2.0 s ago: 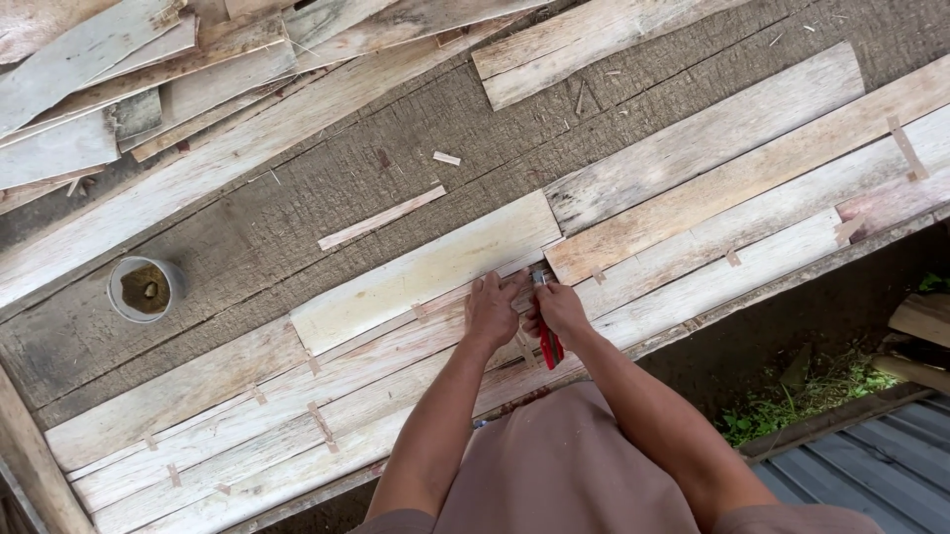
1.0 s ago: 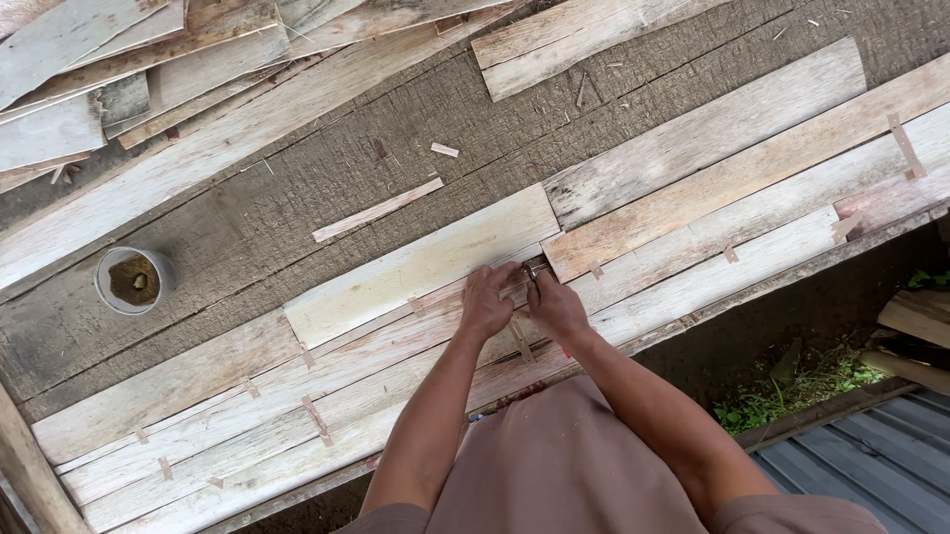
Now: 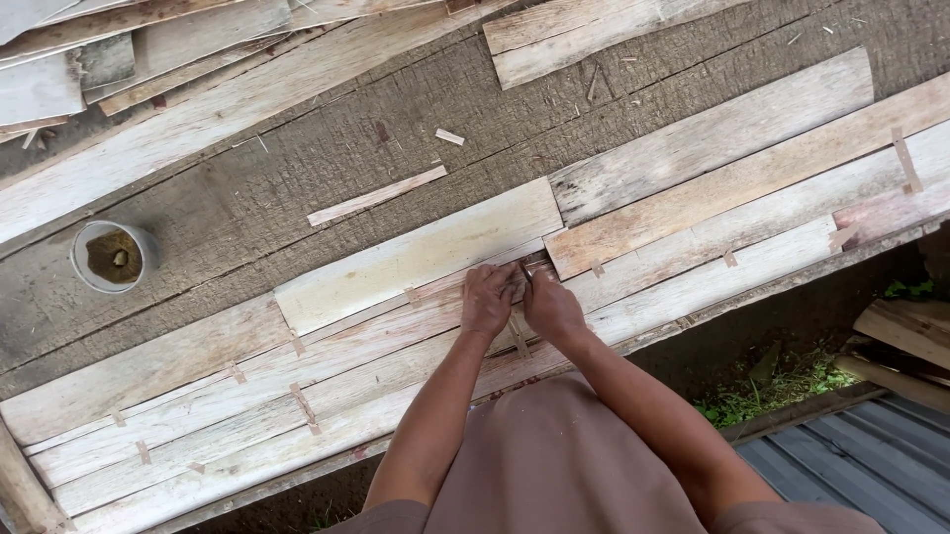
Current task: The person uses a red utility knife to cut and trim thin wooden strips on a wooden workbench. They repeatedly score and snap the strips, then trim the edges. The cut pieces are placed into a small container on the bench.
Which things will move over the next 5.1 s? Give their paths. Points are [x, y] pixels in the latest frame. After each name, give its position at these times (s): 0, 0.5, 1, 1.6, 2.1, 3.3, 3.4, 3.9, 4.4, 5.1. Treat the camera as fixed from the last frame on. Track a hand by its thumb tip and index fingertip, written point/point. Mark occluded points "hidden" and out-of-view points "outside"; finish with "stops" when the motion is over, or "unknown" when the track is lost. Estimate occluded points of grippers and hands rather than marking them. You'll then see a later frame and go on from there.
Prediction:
red utility knife: [527, 276] [524, 270] [520, 266] [536, 301] [551, 331] [560, 290] [565, 273] [515, 179] [544, 275] [535, 267]
left hand: [513, 287]/[515, 266] [513, 289]/[514, 265] [514, 290]/[516, 267] [510, 286]/[516, 264] [516, 286]/[516, 270] [508, 245]/[510, 247] [486, 236]/[487, 236] [454, 193]/[457, 198] [513, 302]/[513, 273] [507, 320]/[507, 281]
right hand: [524, 287]/[534, 294] [524, 285]/[532, 286] [520, 278]/[525, 282] [522, 281]/[525, 282] [540, 287]/[542, 296] [546, 268]/[549, 259] [550, 247]/[554, 240] [499, 179]/[501, 167] [527, 278]/[536, 267] [532, 273]/[537, 265]

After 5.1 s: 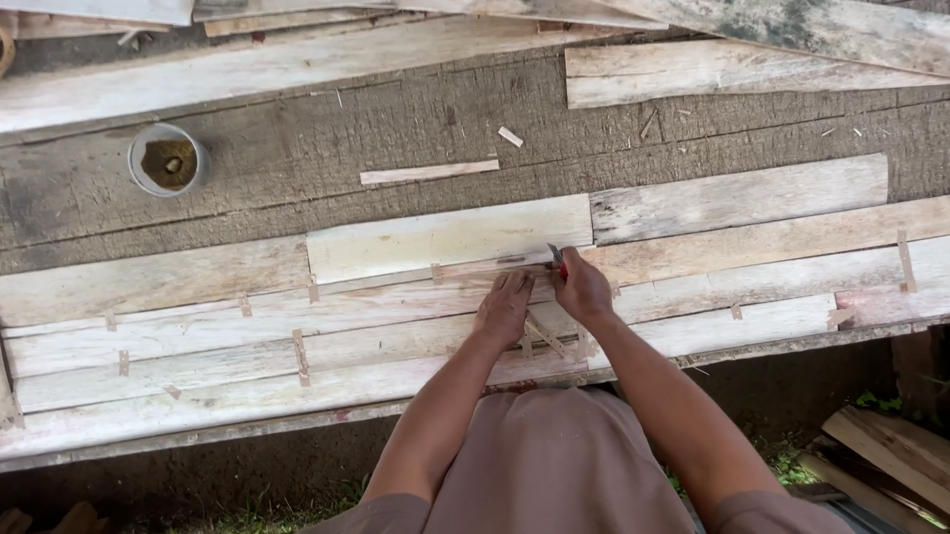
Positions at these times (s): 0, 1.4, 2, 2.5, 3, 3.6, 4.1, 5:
red utility knife: [561, 270] [560, 325] [563, 316] [561, 324] [576, 314] [581, 281] [579, 278] [581, 305]
left hand: [523, 314]/[531, 278] [524, 299]/[534, 272] [522, 297]/[534, 272] [523, 301]/[531, 273] [530, 293]/[534, 277] [545, 268]/[547, 268] [544, 264]/[544, 264] [552, 270]/[551, 260]
right hand: [557, 275]/[563, 269] [545, 288]/[553, 291] [541, 294]/[545, 304] [536, 296]/[542, 307] [552, 284]/[559, 296] [573, 283]/[574, 272] [572, 284]/[574, 273] [569, 283]/[575, 288]

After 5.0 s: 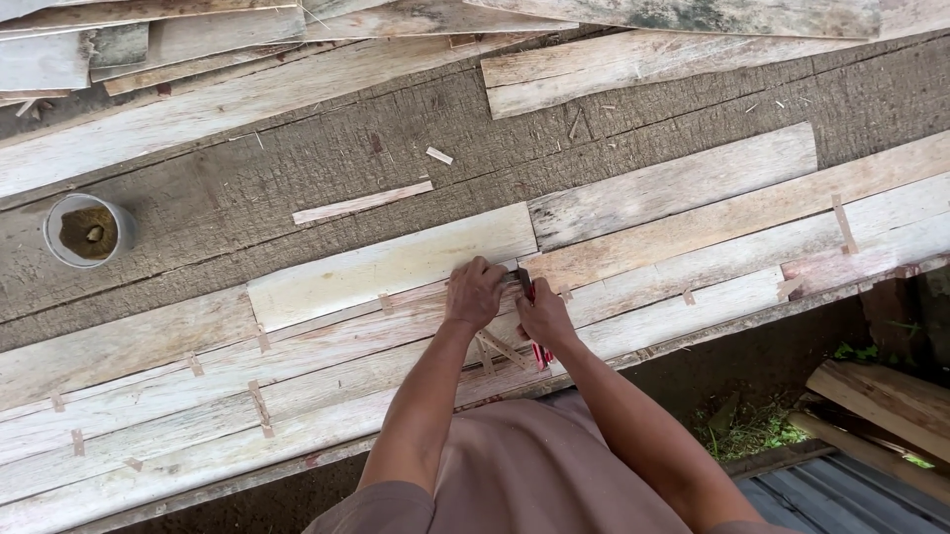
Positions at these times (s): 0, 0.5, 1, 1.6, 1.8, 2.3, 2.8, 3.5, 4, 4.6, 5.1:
red utility knife: [533, 319] [533, 321] [535, 328] [516, 334] [515, 334] [514, 294] [512, 290] hidden hidden hidden [534, 323]
left hand: [503, 285]/[501, 275] [504, 283]/[504, 284] [494, 282]/[512, 280] [482, 278]/[496, 276] [486, 280]/[501, 280] [497, 270]/[503, 278] [499, 271]/[505, 277] [500, 273]/[505, 270] [503, 272]/[505, 275] [497, 265]/[501, 261] [486, 284]/[488, 282]
right hand: [517, 298]/[525, 302] [520, 300]/[526, 306] [522, 299]/[526, 307] [499, 304]/[493, 316] [505, 303]/[499, 311] [509, 310]/[513, 309] [506, 305]/[507, 301] [504, 304]/[503, 314] [498, 304]/[500, 314] [502, 310]/[503, 306] [521, 299]/[522, 309]

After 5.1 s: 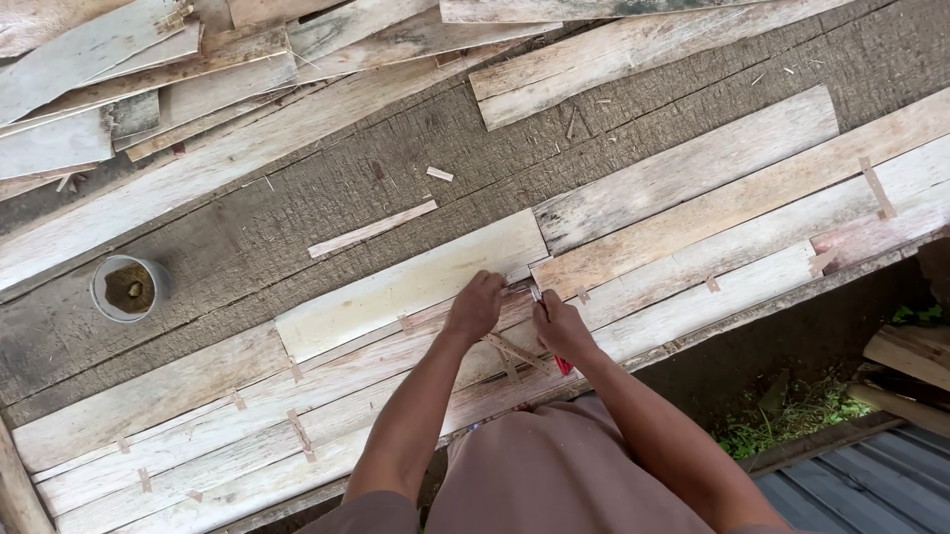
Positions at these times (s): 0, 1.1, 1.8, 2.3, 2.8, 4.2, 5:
red utility knife: [549, 329] [547, 322] [539, 340] [525, 336] [517, 304] [556, 267] [511, 249]
small dark wood sliver: hidden hidden [502, 274] [500, 278] [498, 277] [478, 273] [458, 250]
left hand: [499, 294]/[500, 292] [510, 291]/[508, 284] [498, 282]/[495, 281] [494, 290]/[492, 288] [496, 288]/[492, 288] [480, 281]/[478, 282] [461, 258]/[463, 260]
right hand: [534, 307]/[536, 315] [533, 298]/[537, 311] [515, 310]/[518, 318] [502, 301]/[501, 318] [513, 312]/[525, 311] [544, 271]/[559, 273] [483, 247]/[486, 236]

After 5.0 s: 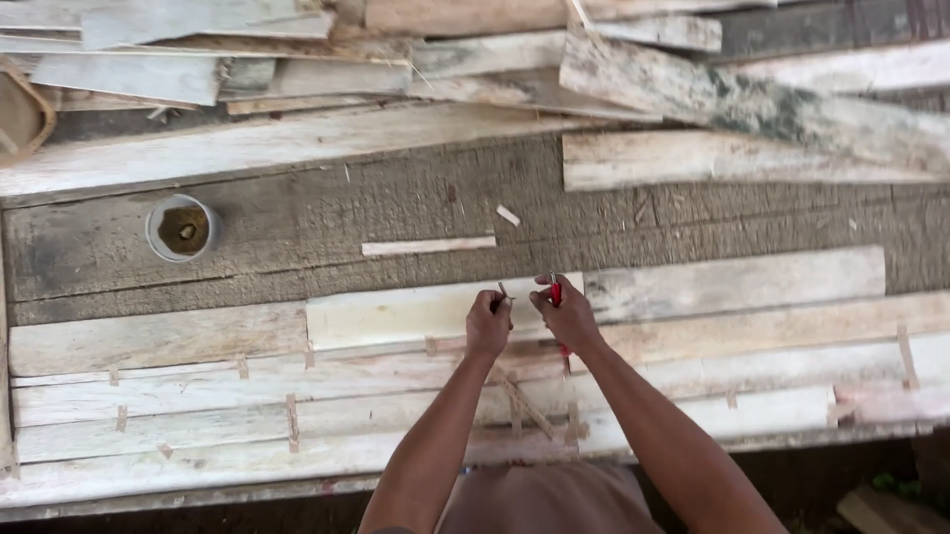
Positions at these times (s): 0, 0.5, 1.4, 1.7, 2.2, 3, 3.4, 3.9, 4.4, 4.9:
red utility knife: [558, 307] [530, 171] [518, 266] [593, 289] [662, 345] [670, 338] [669, 336] [666, 343] [602, 400] [574, 393]
thin narrow wooden strip: [429, 245] [429, 245] [442, 261] [533, 297] [587, 343] [596, 343] [600, 343] [604, 343] [606, 342] [619, 343]
left hand: [505, 299]/[505, 301] [516, 165]/[518, 167] [430, 262]/[431, 262] [518, 306]/[521, 296] [513, 361]/[516, 343] [552, 382]/[548, 352] [537, 348]/[542, 333] [547, 349]/[549, 342] stops
right hand: [533, 297]/[537, 287] [513, 181]/[514, 170] [511, 266]/[504, 255] [574, 291]/[582, 283] [642, 350]/[644, 346] [653, 342]/[653, 336] [654, 339]/[656, 334] [652, 339]/[660, 333] [581, 373]/[589, 380] [561, 358]/[568, 368]

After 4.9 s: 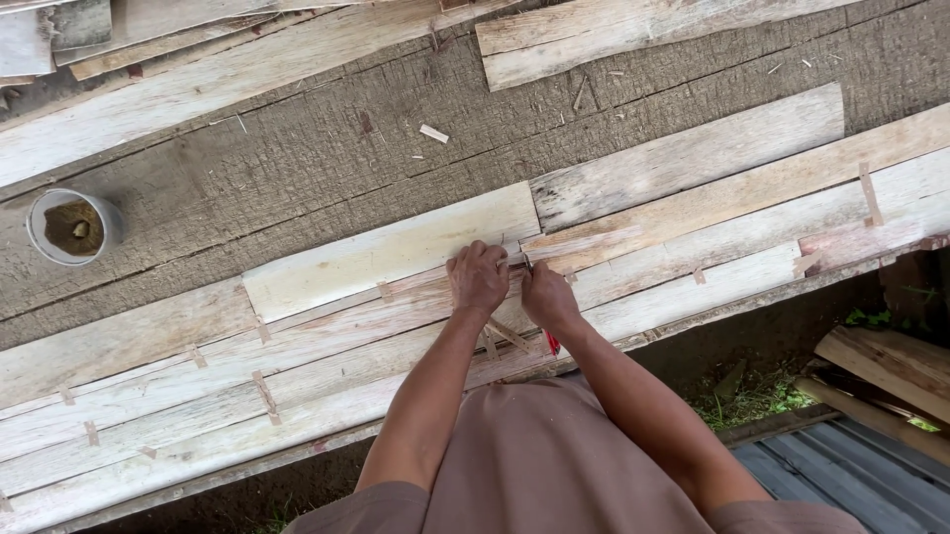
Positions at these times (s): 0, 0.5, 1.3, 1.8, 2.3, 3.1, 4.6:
red utility knife: [540, 306] [540, 303] [541, 308] [541, 313] [541, 311] [414, 210] [372, 202]
thin narrow wooden strip: [576, 245] [575, 245] [573, 245] [574, 243] [572, 243] [407, 141] [382, 115]
left hand: [504, 268]/[503, 259] [504, 267]/[503, 260] [508, 269]/[502, 255] [510, 259]/[505, 256] [509, 260]/[509, 260] [355, 176]/[360, 185] [341, 157]/[343, 164]
right hand: [520, 274]/[530, 282] [520, 271]/[529, 280] [520, 271]/[529, 279] [517, 269]/[527, 280] [519, 276]/[525, 286] [383, 192]/[402, 199] [330, 181]/[347, 190]

